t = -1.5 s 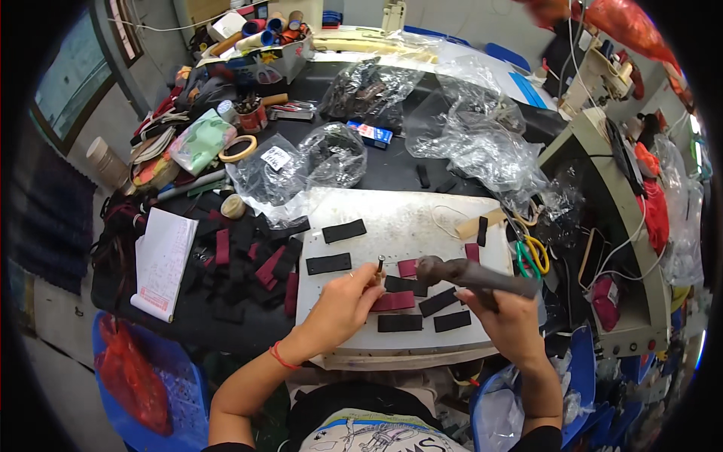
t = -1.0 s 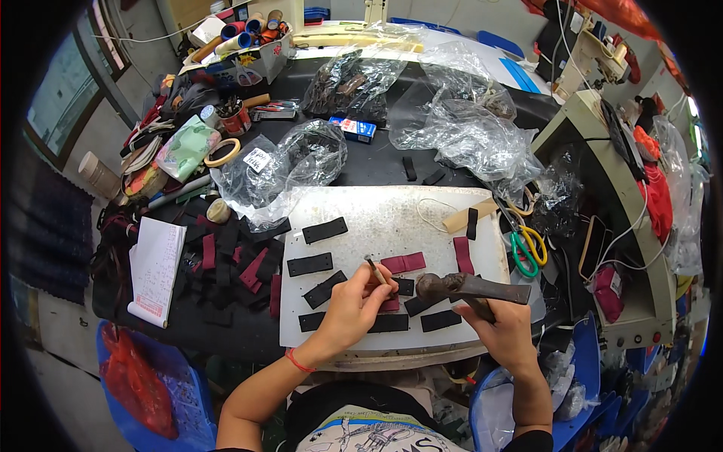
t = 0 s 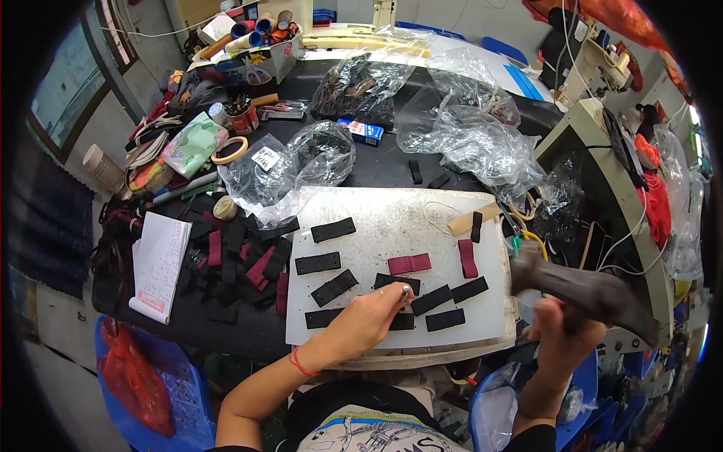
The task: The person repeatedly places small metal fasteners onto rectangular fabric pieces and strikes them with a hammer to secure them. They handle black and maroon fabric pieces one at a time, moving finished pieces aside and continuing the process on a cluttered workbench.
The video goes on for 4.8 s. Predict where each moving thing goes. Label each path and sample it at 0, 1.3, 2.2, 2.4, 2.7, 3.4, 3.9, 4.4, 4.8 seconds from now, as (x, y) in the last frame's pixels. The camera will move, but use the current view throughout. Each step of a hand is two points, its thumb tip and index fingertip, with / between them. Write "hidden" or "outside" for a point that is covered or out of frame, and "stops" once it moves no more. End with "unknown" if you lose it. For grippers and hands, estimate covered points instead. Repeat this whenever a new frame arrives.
hammer with wooden handle: (576, 292) (474, 309) (436, 323) (412, 329) (414, 328) (421, 326) (434, 314) (520, 278) (516, 274)
slim metal punch: (404, 290) (391, 292) (355, 280) (345, 294) (351, 299) (357, 296) hidden hidden hidden
black fabric piece: (396, 282) (396, 282) (396, 282) (396, 282) (396, 282) (396, 282) (396, 282) (396, 282) (368, 283)
black fabric piece: (400, 322) (400, 322) (400, 322) (400, 322) (400, 322) (400, 322) (400, 322) (400, 322) (356, 311)
left hand: (398, 304)/(403, 298) (402, 306)/(399, 297) (370, 295)/(370, 281) (357, 307)/(357, 293) (363, 313)/(364, 302) (368, 312)/(366, 306) (373, 330)/(373, 323) (379, 328)/(383, 303) (358, 308)/(360, 289)
right hand: (511, 307)/(525, 286) (465, 331)/(475, 317) (439, 338)/(453, 331) (423, 342)/(430, 332) (425, 341)/(428, 329) (428, 340)/(433, 328) (446, 325)/(456, 317) (508, 292)/(519, 288) (383, 290)/(390, 272)

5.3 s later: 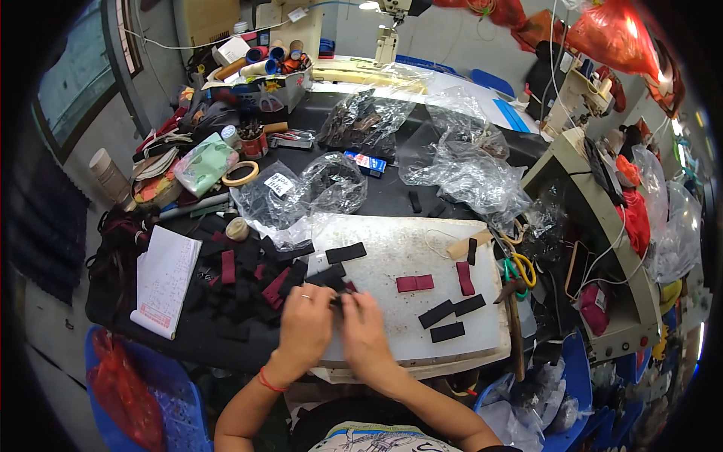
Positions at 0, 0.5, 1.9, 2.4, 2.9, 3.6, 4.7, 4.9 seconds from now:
hammer with wooden handle: (509, 296) (509, 296) (509, 296) (509, 296) (514, 292) (423, 308) (410, 313) (373, 324)
slim metal punch: hidden hidden (328, 301) (322, 306) (337, 308) hidden (303, 294) (299, 306)
maroon fabric piece: (415, 282) (415, 282) (343, 311) (340, 327) stops
maroon fabric piece: (464, 278) (464, 278) (460, 270) (371, 297) stops
left hand: (324, 308)/(327, 295) (253, 267)/(250, 252) (331, 312)/(330, 304) (317, 316)/(322, 300) (350, 316)/(349, 306) (367, 324)/(367, 313) (321, 303)/(315, 291) (314, 313)/(311, 302)
right hand: (346, 325)/(347, 294) (278, 294)/(296, 253) (463, 283)/(465, 268) (455, 287)/(455, 269) (513, 301)/(516, 300) (431, 325)/(442, 311) (400, 335)/(409, 320) (375, 341)/(397, 331)

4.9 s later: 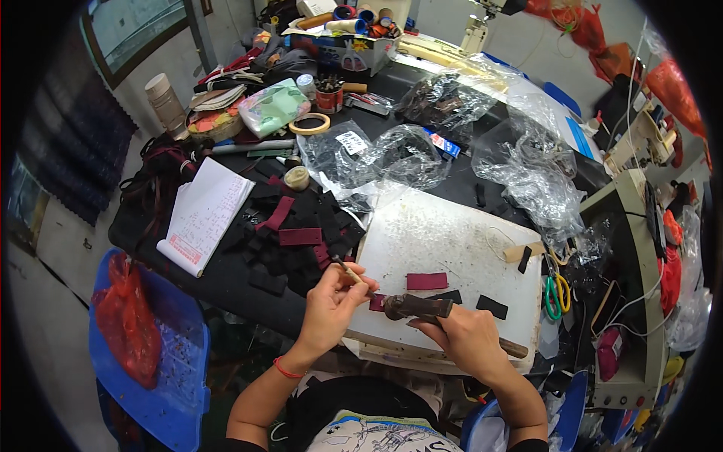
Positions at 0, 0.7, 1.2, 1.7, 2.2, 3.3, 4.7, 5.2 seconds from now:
hammer with wooden handle: (420, 307) (501, 277) (422, 309) (424, 308) (483, 274) (544, 283) (448, 280) (544, 258)
slim metal punch: (349, 271) (385, 291) (350, 267) (368, 284) (367, 261) (456, 279) (392, 249) (422, 272)
left hand: (363, 282)/(363, 270) (378, 302)/(382, 292) (363, 281)/(363, 269) (372, 299)/(376, 288) (380, 282)/(378, 268) (441, 285)/(446, 276) (403, 265)/(403, 250) (413, 283)/(418, 271)
right hand: (417, 325)/(441, 321) (469, 311)/(478, 297) (418, 324)/(440, 319) (420, 325)/(437, 315) (469, 293)/(479, 282) (508, 291)/(513, 281) (446, 297)/(460, 292) (492, 277)/(496, 269)

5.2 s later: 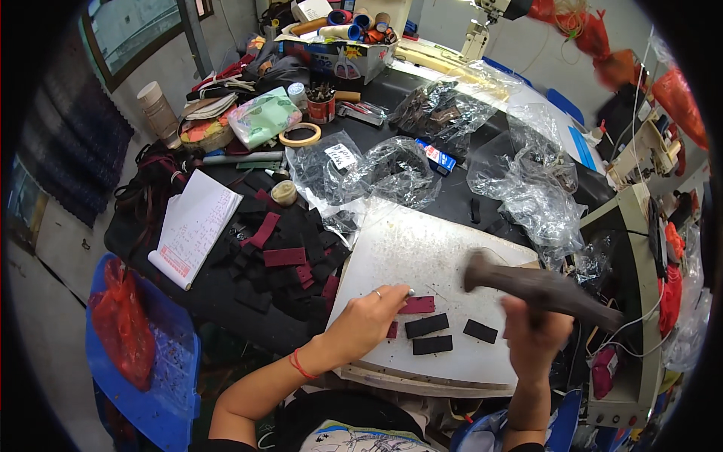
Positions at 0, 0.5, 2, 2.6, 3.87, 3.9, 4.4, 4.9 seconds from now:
hammer with wooden handle: (535, 288) (469, 301) (511, 331) (561, 326) (467, 321) (488, 317) (494, 324) (479, 334)
slim metal punch: (408, 294) (386, 273) hidden (445, 306) (418, 317) (419, 318) (398, 295) (417, 303)
left hand: (398, 305)/(403, 293) (394, 291)/(392, 280) (442, 326)/(451, 313) (443, 320)/(445, 310) (410, 324)/(416, 312) (409, 326)/(417, 314) (409, 312)/(406, 303) (413, 333)/(417, 322)
right hand: (478, 305)/(483, 297) (454, 319)/(466, 317) (512, 337)/(524, 328) (533, 335)/(543, 324) (463, 339)/(476, 329) (475, 333)/(487, 323) (480, 338)/(488, 333) (482, 340)/(494, 339)

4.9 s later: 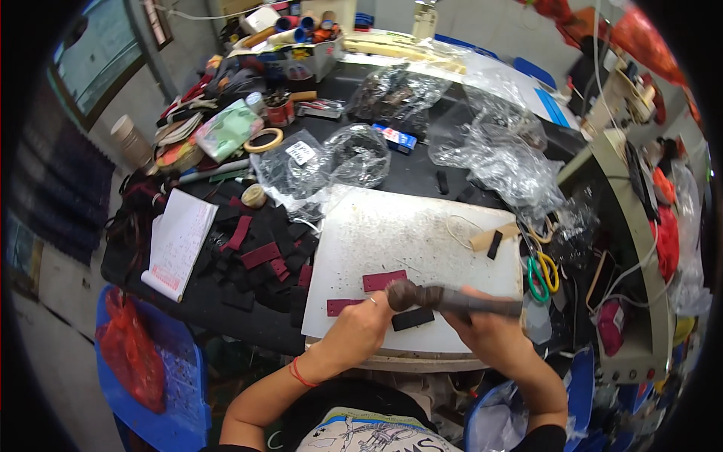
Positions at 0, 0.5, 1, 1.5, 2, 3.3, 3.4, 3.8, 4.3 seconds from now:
hammer with wooden handle: (450, 301) (498, 302) (576, 317) (495, 305) (484, 300) (485, 323) (471, 283) (435, 325) (521, 296)
slim metal punch: (390, 280) (410, 285) (441, 312) (416, 295) (415, 285) (412, 305) (411, 306) (380, 300) (395, 310)
left hand: (391, 311)/(392, 299) (418, 297)/(417, 286) (422, 319)/(435, 303) (423, 307)/(422, 298) (423, 303)/(423, 287) (399, 327)/(406, 316) (395, 321)/(399, 308) (389, 312)/(389, 302) (394, 323)/(398, 313)
right hand: (454, 306)/(467, 304) (482, 320)/(492, 312) (516, 316)/(525, 303) (486, 321)/(495, 311) (482, 317)/(495, 313) (467, 324)/(481, 318) (459, 316)/(477, 314) (442, 338)/(447, 327) (484, 315)/(495, 299)

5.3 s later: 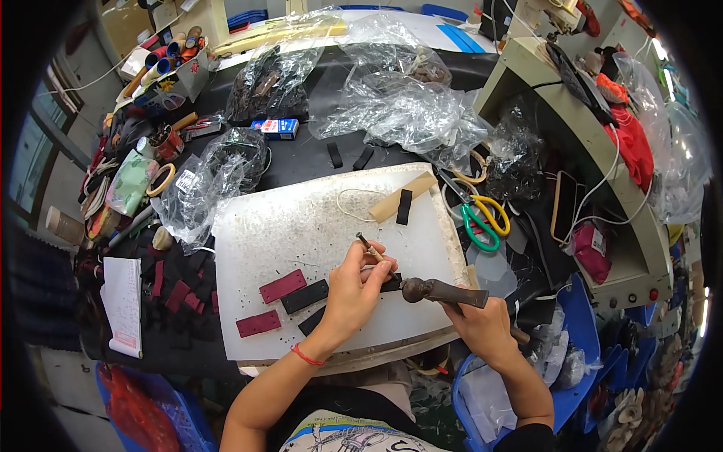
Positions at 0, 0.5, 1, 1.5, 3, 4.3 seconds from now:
hammer with wooden handle: (444, 293) (529, 269) (485, 262) (459, 254) (405, 278) (473, 243)
slim metal punch: (371, 249) (418, 273) (388, 257) (372, 236) (348, 251) (329, 232)
black fabric piece: (390, 282) (390, 282) (390, 282) (390, 282) (390, 282) (357, 283)
left hand: (387, 262)/(384, 251) (405, 283)/(407, 269) (398, 273)/(396, 265) (383, 254)/(378, 237) (357, 268)/(355, 258) (351, 306)/(347, 275)
right hand: (443, 304)/(450, 294) (487, 278)/(494, 261) (475, 279)/(485, 266) (452, 276)/(464, 267) (411, 294)/(423, 290) (369, 295)/(369, 270)

